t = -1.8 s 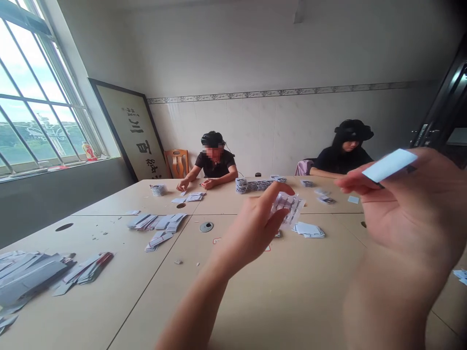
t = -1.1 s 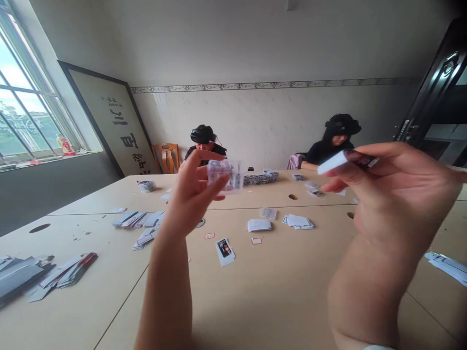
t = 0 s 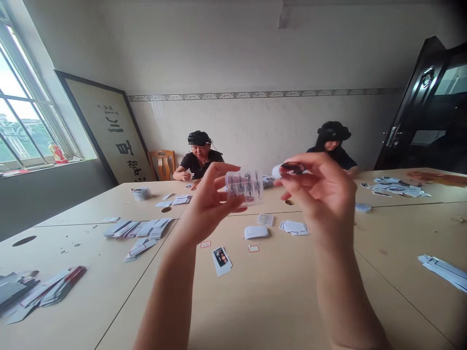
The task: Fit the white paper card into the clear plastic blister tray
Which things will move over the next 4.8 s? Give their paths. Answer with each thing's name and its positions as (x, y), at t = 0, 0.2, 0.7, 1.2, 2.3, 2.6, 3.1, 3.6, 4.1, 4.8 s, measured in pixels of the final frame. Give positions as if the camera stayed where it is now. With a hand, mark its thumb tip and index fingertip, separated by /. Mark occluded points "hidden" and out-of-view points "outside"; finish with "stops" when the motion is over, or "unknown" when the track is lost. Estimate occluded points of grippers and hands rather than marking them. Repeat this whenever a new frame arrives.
clear plastic case with small metal parts: (244, 188) (246, 194) (250, 192) (250, 191) (255, 194) stops
folded white paper card with dark print: (287, 170) (301, 141) (280, 143) (275, 142) (295, 134) (297, 132) (299, 131) (299, 130) (297, 132) (296, 134)
left hand: (248, 198)/(238, 176) (248, 199)/(242, 183) (250, 188)/(247, 182) (254, 199)/(245, 180) (265, 212)/(249, 179) (267, 213)/(251, 179) (269, 212)/(252, 180) (265, 213)/(250, 183) (268, 215)/(252, 182) (268, 213)/(255, 182)
right hand: (282, 176)/(286, 170) (291, 175)/(312, 137) (257, 196)/(285, 143) (256, 203)/(277, 145) (269, 204)/(298, 134) (268, 207)/(299, 133) (267, 207)/(301, 134) (266, 206)/(302, 133) (268, 206)/(299, 132) (264, 207)/(299, 133)

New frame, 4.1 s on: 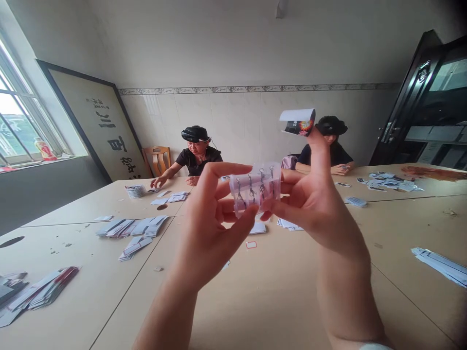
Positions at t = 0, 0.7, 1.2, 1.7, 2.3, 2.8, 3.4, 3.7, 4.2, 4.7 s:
folded white paper card with dark print: (297, 122) (296, 124) (299, 123) (293, 124) (289, 126) (287, 126) (288, 124) (283, 128) (299, 122) (284, 128)
left hand: (266, 211)/(249, 177) (266, 210)/(252, 177) (266, 211)/(252, 178) (267, 211)/(249, 177) (266, 208)/(247, 176) (260, 209)/(244, 176) (260, 205)/(246, 174) (263, 203)/(249, 174) (254, 197)/(256, 163) (253, 197)/(259, 164)
right hand: (266, 203)/(299, 123) (262, 204)/(299, 124) (266, 204)/(299, 124) (261, 204)/(297, 126) (262, 203)/(291, 129) (259, 203)/(290, 129) (256, 200)/(288, 130) (254, 199)/(287, 130) (282, 187)/(302, 128) (274, 189)/(287, 132)

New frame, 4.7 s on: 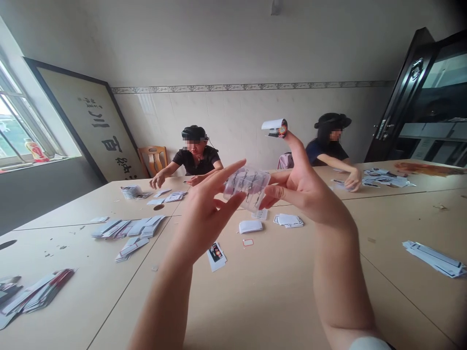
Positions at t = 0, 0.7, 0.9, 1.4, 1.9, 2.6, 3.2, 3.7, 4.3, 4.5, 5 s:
clear plastic case with small metal parts: (247, 187) (257, 195) (261, 196) (270, 178) (247, 189) (242, 190) (247, 188) (244, 182) (241, 180) (235, 177) (216, 178)
folded white paper card with dark print: (274, 127) (282, 127) (282, 129) (294, 124) (271, 131) (257, 138) (261, 139) (262, 142) (254, 141) (251, 140) (234, 144)
left hand: (246, 196)/(251, 163) (271, 213)/(261, 180) (275, 213)/(272, 191) (260, 199)/(272, 175) (234, 193)/(250, 177) (200, 160)/(218, 165) (211, 158)/(226, 167) (232, 186)/(230, 177) (239, 192)/(231, 177) (247, 193)/(235, 168) (226, 182)/(222, 173)
right hand: (264, 188)/(278, 131) (268, 207)/(287, 129) (270, 205)/(288, 131) (262, 189)/(296, 124) (249, 191)/(274, 132) (268, 199)/(254, 143) (272, 191)/(258, 144) (266, 171)/(257, 149) (257, 178)/(254, 143) (253, 171)/(252, 140) (231, 200)/(239, 143)

